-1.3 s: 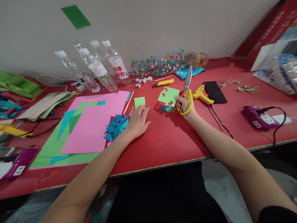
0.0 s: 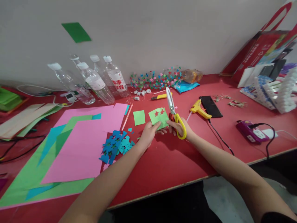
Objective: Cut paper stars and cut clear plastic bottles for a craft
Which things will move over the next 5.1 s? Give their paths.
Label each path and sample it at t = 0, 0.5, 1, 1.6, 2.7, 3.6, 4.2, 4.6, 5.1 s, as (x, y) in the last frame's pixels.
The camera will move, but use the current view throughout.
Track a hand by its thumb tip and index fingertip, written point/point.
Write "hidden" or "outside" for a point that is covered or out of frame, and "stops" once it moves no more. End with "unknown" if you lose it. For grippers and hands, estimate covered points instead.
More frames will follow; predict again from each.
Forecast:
yellow-handled scissors: (174, 115) (170, 117) (180, 117) (170, 124) (168, 133) stops
green paper with star cutouts: (159, 118) (156, 117) (162, 119) (147, 119) (138, 116) stops
left hand: (164, 122)/(165, 124) (161, 121)/(159, 123) (164, 129)/(165, 128) (153, 123)/(155, 130) (144, 122)/(151, 129) (144, 122)/(150, 130) (143, 122)/(150, 128) (143, 122)/(148, 129) (143, 121)/(150, 126)
right hand: (165, 122)/(171, 128) (162, 123)/(169, 126) (168, 124)/(171, 128) (165, 130)/(175, 130) (162, 141)/(174, 142) (162, 141)/(172, 143) (163, 140)/(172, 143) (162, 140)/(173, 142) (162, 140)/(173, 140)

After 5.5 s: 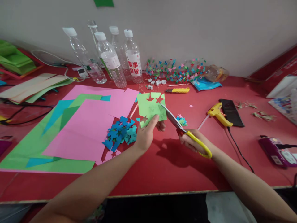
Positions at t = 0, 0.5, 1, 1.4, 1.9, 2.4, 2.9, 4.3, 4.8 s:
green paper with star cutouts: (152, 108) (154, 106) (155, 105) (156, 113) (155, 113) (152, 112) (153, 114) (160, 104) (149, 105)
left hand: (157, 115)/(162, 123) (148, 112)/(154, 108) (154, 109)/(157, 115) (161, 116)/(160, 115) (160, 115)/(163, 119) (157, 113)/(156, 119) (159, 114)/(158, 122) (170, 120)/(174, 122) (153, 108)/(153, 111)
right hand: (180, 135)/(184, 143) (177, 135)/(187, 140) (182, 131)/(185, 141) (183, 134)/(185, 142) (182, 136)/(182, 146) (180, 137)/(182, 146) (177, 136)/(180, 148) (178, 134)/(184, 141) (174, 139)/(184, 142)

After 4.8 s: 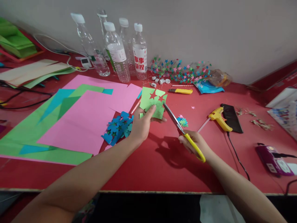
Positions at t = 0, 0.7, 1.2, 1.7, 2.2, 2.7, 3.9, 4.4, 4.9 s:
green paper with star cutouts: (153, 102) (154, 97) (155, 97) (159, 96) (160, 97) (161, 97) (160, 97) (154, 99) (154, 100)
left hand: (157, 105)/(156, 109) (159, 108)/(156, 118) (159, 108)/(156, 114) (159, 107)/(156, 111) (160, 108)/(156, 112) (160, 109)/(156, 113) (158, 107)/(157, 112) (163, 109)/(163, 118) (163, 109)/(162, 120)
right hand: (175, 138)/(185, 143) (177, 138)/(184, 145) (179, 137)/(183, 145) (177, 138)/(185, 144) (178, 138)/(183, 145) (177, 138)/(184, 145) (178, 138)/(184, 144) (179, 137)/(180, 147) (174, 136)/(179, 147)

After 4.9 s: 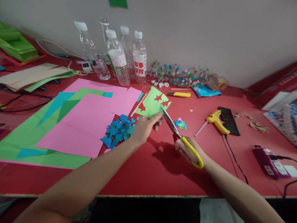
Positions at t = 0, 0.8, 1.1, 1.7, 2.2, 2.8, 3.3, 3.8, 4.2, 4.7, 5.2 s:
green paper with star cutouts: (153, 103) (155, 101) (160, 99) (163, 102) (163, 103) (164, 104) (163, 104) (163, 104) (163, 104) (164, 105) (165, 108)
left hand: (162, 113)/(161, 123) (160, 113)/(159, 120) (157, 110)/(156, 113) (156, 109)/(152, 114) (155, 109)/(153, 114) (156, 110)/(154, 116) (156, 109)/(153, 115) (156, 110)/(153, 116) (156, 110)/(153, 115) (156, 110)/(153, 115) (158, 111)/(156, 117)

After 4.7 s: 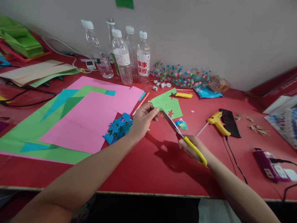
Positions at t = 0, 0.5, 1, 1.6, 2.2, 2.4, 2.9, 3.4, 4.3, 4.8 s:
green paper with star cutouts: (167, 104) (168, 107) (168, 106) (167, 101) (166, 101) (166, 102) (167, 101) (168, 106) (169, 110) (169, 110)

